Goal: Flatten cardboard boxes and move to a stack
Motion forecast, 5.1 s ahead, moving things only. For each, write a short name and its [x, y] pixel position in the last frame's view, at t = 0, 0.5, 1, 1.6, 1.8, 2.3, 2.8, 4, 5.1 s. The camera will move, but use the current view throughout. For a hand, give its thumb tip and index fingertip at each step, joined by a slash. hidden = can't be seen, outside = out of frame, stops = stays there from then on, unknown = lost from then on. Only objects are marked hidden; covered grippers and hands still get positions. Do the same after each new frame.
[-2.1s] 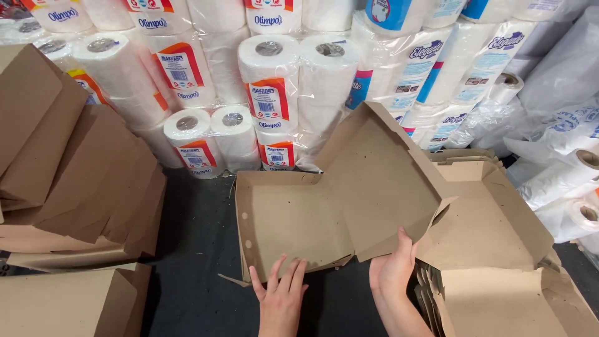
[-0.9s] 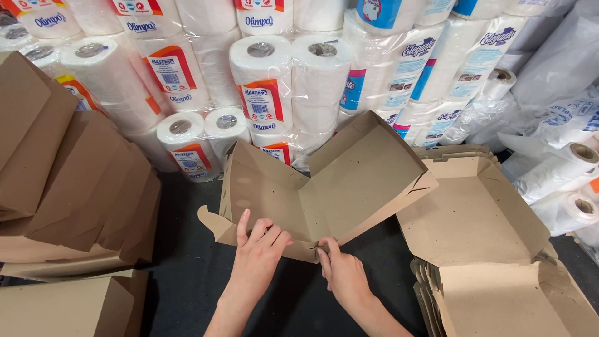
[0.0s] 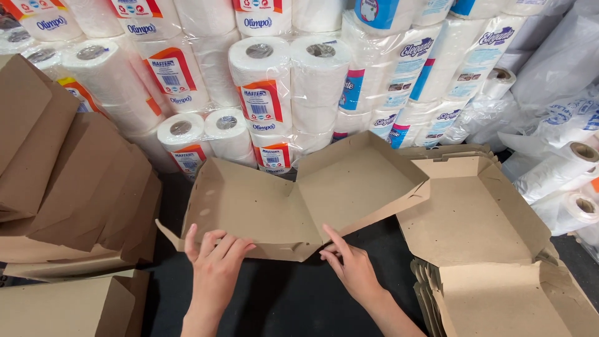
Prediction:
brown cardboard box: [301, 204] [260, 222] [252, 228] [255, 226] [255, 226] [255, 227] [255, 226] [246, 224] [280, 233]
left hand: [252, 241]/[247, 249] [204, 270]/[200, 274] [306, 286]/[306, 285] [302, 274]/[308, 268] [303, 273]/[308, 267] [304, 273]/[309, 265] [303, 273]/[306, 266] [324, 274]/[331, 251] [313, 227]/[313, 213]
right hand: [323, 256]/[325, 226] [304, 265]/[306, 264] [330, 254]/[328, 247] [358, 253]/[358, 244] [360, 253]/[363, 254] [355, 255]/[353, 256] [355, 255]/[354, 259] [360, 248]/[358, 252] [374, 238]/[375, 226]

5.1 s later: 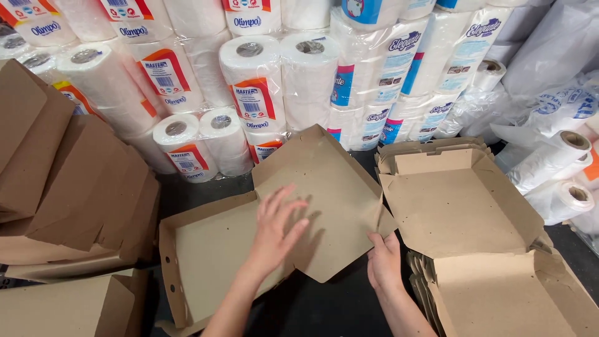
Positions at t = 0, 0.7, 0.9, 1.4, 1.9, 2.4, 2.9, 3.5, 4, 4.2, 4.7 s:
brown cardboard box: [276, 229] [293, 219] [290, 199] [253, 195] [267, 213] [265, 215] [263, 220] [308, 210] [343, 208] stops
left hand: [307, 221]/[307, 208] [260, 149]/[275, 144] [194, 137]/[227, 133] [138, 279]/[170, 236] [266, 271]/[255, 260] [273, 254]/[279, 262] [252, 272]/[267, 273] [257, 277]/[259, 275] [297, 264]/[302, 261] [265, 270]/[267, 271] [242, 269]/[246, 267]
right hand: [369, 231]/[370, 219] [415, 215]/[431, 189] [404, 214]/[417, 191] [313, 283]/[311, 246] [327, 252]/[326, 252] [324, 253]/[324, 252] [329, 242]/[331, 243] [374, 238]/[372, 239] [409, 250]/[407, 239] [344, 264]/[341, 253] [298, 262]/[289, 264]

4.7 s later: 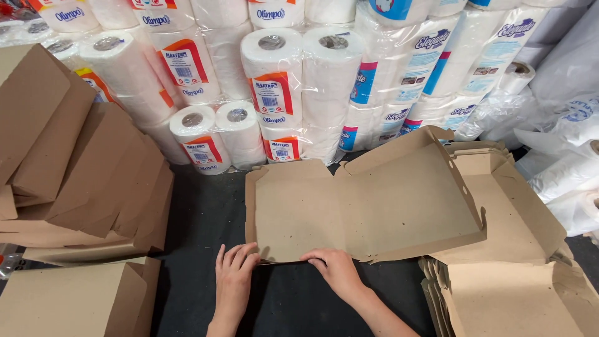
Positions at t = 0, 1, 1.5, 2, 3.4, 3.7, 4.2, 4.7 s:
brown cardboard box: [354, 208] [320, 221] [310, 228] [311, 225] [374, 249] [519, 266] outside outside
left hand: [254, 264]/[258, 261] [159, 283]/[192, 264] [171, 278]/[187, 269] [178, 284]/[187, 275] [271, 324]/[250, 308] [321, 294]/[311, 262] [400, 212]/[388, 187] [422, 204]/[415, 183]
right hand: [310, 260]/[301, 261] [277, 284]/[271, 283] [279, 291]/[271, 262] [309, 205]/[314, 183] [556, 245]/[543, 250] outside outside outside

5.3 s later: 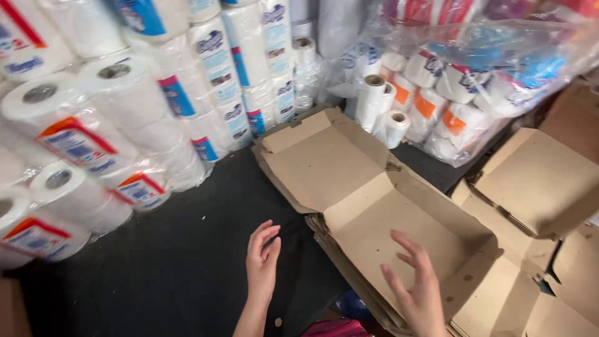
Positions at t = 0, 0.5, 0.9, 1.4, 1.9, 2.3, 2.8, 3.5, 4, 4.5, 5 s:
brown cardboard box: outside outside outside outside [163, 333] [183, 238] [194, 229] [195, 226] [186, 214] stops
left hand: [276, 239]/[279, 230] outside outside outside outside outside/[137, 323] [194, 262]/[162, 242] [199, 254]/[161, 232] [198, 264]/[166, 244] [200, 268]/[170, 250] [202, 271]/[172, 253]
right hand: [385, 265]/[392, 236] outside outside outside outside [206, 256]/[199, 217] [215, 227]/[205, 184] [220, 185]/[202, 181] [196, 167]/[189, 141] [216, 194]/[218, 197] [212, 203]/[221, 207]

